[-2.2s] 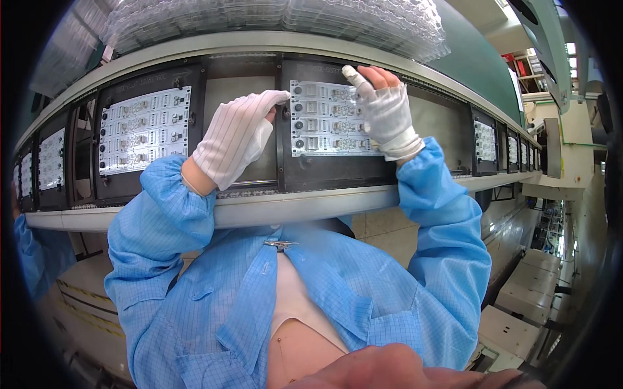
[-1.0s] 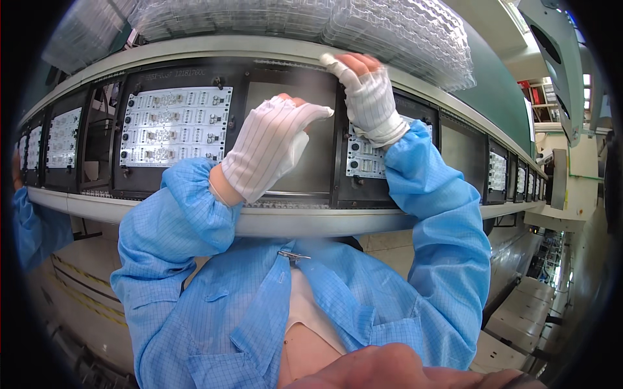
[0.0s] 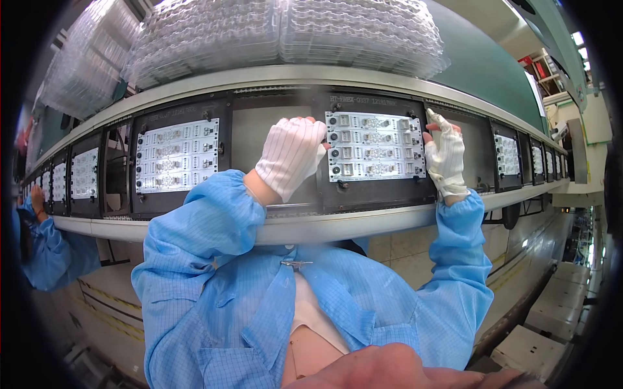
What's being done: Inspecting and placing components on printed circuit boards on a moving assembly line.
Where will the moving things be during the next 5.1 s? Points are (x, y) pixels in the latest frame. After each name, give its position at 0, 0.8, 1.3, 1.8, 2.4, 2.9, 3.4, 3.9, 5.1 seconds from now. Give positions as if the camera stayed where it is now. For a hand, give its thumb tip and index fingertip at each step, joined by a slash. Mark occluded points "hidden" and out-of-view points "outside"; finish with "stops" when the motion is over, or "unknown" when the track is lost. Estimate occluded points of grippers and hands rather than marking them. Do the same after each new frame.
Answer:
black carrier with white circuit board: (376, 146) (370, 143) (415, 146) (457, 146) (464, 151) stops
black carrier with white circuit board: (176, 156) (176, 156) (198, 170) (227, 165) (287, 181) (271, 154) stops
left hand: (325, 147)/(318, 137) (258, 175)/(263, 163) (148, 183)/(140, 172) (167, 179)/(163, 170) (256, 175)/(259, 140) (305, 180)/(341, 152) (171, 22)/(179, 6) (165, 16)/outside (236, 127)/(251, 112)
right hand: (428, 136)/(430, 112) (427, 142)/(428, 118) (467, 158)/(470, 129) (491, 137)/(492, 116) (338, 185)/(327, 149) (298, 241)/(284, 220) (307, 163)/(298, 108) (368, 15)/outside (345, 92)/(339, 50)

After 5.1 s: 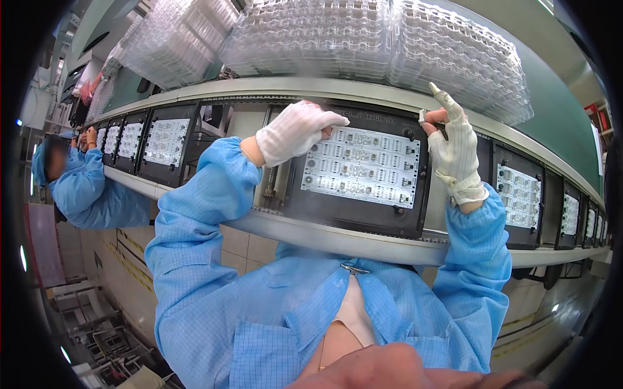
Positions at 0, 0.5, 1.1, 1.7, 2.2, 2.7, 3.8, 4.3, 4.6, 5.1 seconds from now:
small white connector: (422, 116) (416, 129) (405, 144) hidden hidden hidden hidden hidden hidden hidden
small white connector: hidden hidden hidden hidden hidden hidden hidden (430, 74) (439, 115) (433, 154)
left hand: (325, 133)/(343, 123) (329, 134)/(351, 124) (327, 135)/(341, 117) (320, 131)/(335, 119) (324, 137)/(335, 125) (304, 109)/(315, 95) (317, 102)/(338, 85) (356, 154)/(370, 146) (351, 149)/(369, 140) (359, 151)/(378, 143)
right hand: (432, 125)/(434, 85) (425, 135)/(429, 98) (416, 149)/(398, 112) (421, 149)/(395, 122) (427, 152)/(404, 127) (420, 155)/(400, 134) (431, 22)/(421, 6) (442, 80)/(428, 49) (451, 124)/(443, 90) (444, 166)/(441, 123)

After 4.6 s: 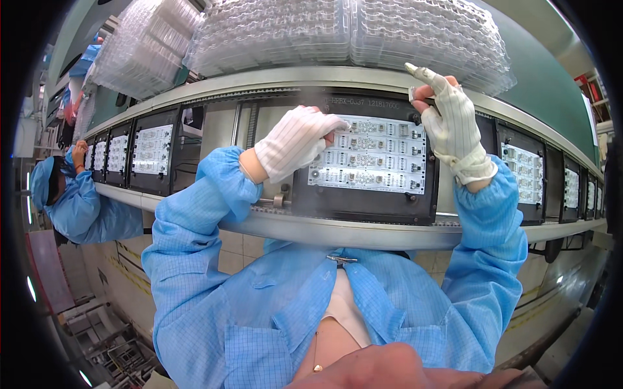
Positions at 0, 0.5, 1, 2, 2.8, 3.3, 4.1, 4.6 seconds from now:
small white connector: (412, 93) (411, 135) hidden hidden hidden hidden hidden hidden
left hand: (324, 139)/(341, 128) (332, 140)/(351, 130) (328, 135)/(339, 116) outside (347, 151)/(363, 144) (341, 174)/(350, 164) (315, 162)/(320, 159) (339, 172)/(357, 161)
right hand: (427, 102)/(412, 67) (425, 146)/(416, 101) (419, 148)/(393, 119) (443, 136)/(423, 105) (454, 9)/outside (484, 128)/(497, 113) (415, 96)/(425, 79) (444, 117)/(455, 101)

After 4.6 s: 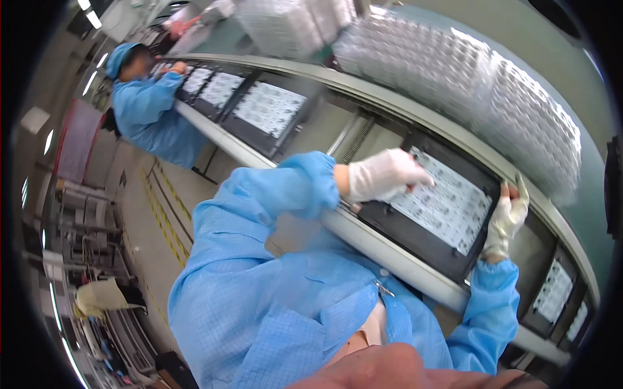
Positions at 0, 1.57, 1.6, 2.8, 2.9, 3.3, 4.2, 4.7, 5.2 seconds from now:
left hand: (406, 187)/(427, 183) (410, 151)/(424, 144) (409, 151)/(424, 144) (369, 17)/(370, 16) (370, 19)/(371, 18) (370, 14)/(373, 12) (428, 164)/(441, 154) (427, 183)/(446, 174) (407, 138)/(423, 126)
right hand: (504, 181)/(517, 172) (467, 209)/(465, 176) (467, 209)/(464, 177) (475, 233)/(469, 213) (475, 238)/(469, 215) (473, 251)/(479, 227) (481, 258)/(496, 238) (496, 253)/(510, 235) (553, 121)/(556, 101)

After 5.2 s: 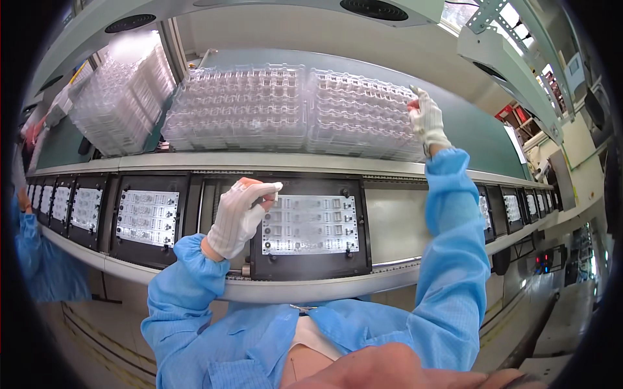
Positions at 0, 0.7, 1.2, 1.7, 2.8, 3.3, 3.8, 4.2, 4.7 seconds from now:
black carrier with white circuit board: (310, 225) (310, 225) (310, 225) (310, 225) (310, 225) (310, 225) (310, 225) (350, 252) (358, 242)
small white connector: hidden hidden (374, 162) (365, 184) hidden hidden hidden hidden hidden
left hand: (269, 202)/(279, 186) (275, 217)/(286, 200) (285, 248)/(300, 236) (280, 247)/(295, 233) (286, 221)/(296, 211) (281, 228)/(291, 219) (290, 207)/(309, 194) (336, 229)/(338, 208) (334, 225)/(337, 214)
right hand: (412, 107)/(411, 87) (392, 92)/(386, 76) (386, 168)/(380, 136) (372, 188)/(374, 162) (366, 239)/(345, 217) (364, 242)/(343, 223) (369, 234)/(354, 217) (377, 222)/(364, 208) (413, 216)/(397, 192)

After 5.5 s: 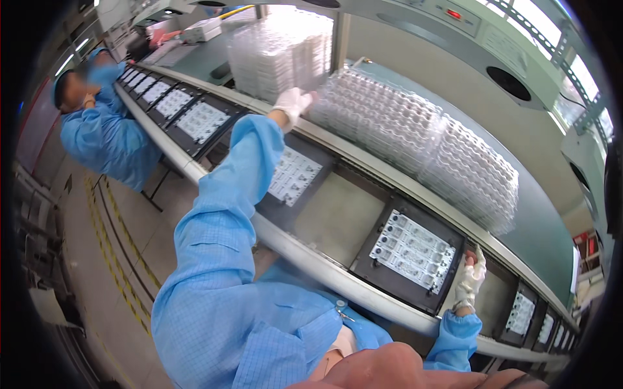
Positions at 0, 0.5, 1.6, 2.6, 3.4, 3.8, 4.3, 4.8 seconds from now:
stack of clear plastic trays: (378, 117) (368, 111) (352, 111) (191, 137) (161, 136) (164, 127) (145, 128) (137, 128)
left hand: (311, 95)/(304, 99) (315, 86)/(302, 101) (308, 88)/(305, 99) (158, 138)/(172, 136) (138, 153)/(151, 149) (138, 148)/(151, 143) (126, 159)/(135, 153) (125, 146)/(134, 142)
right hand: (471, 258)/(476, 245) (440, 199)/(442, 183) (412, 166)/(405, 170) (316, 164)/(303, 143) (262, 127)/(252, 128) (254, 124)/(245, 126) (217, 114)/(218, 126) (211, 112)/(215, 115)

